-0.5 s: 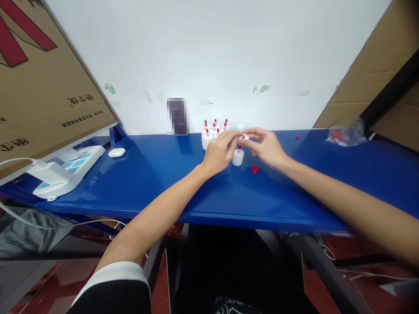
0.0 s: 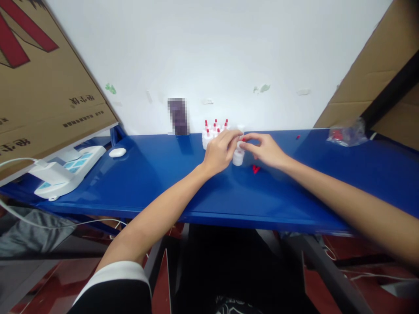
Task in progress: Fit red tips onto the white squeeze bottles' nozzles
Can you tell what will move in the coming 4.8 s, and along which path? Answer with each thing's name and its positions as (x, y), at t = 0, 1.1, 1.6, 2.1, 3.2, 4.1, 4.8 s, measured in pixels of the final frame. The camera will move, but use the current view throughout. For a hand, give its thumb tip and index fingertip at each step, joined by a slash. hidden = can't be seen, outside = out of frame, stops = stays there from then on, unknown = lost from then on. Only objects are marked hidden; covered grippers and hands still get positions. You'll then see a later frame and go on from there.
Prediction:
white nozzle cap: (241, 144) (261, 147) (262, 145) (250, 146) (240, 152) stops
right hand: (238, 145)/(239, 145) (250, 140)/(249, 138) (254, 140)/(261, 140) (251, 149)/(249, 146) (244, 155)/(234, 156) (243, 158)/(232, 140) (244, 158)/(233, 138)

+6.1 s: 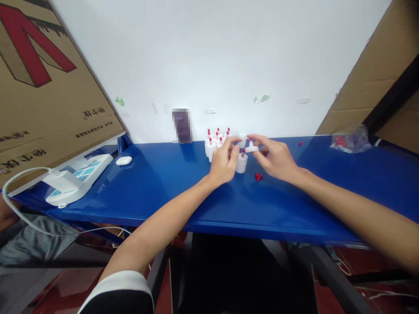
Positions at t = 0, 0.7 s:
left hand: (240, 145)/(242, 142) (257, 178)/(257, 181)

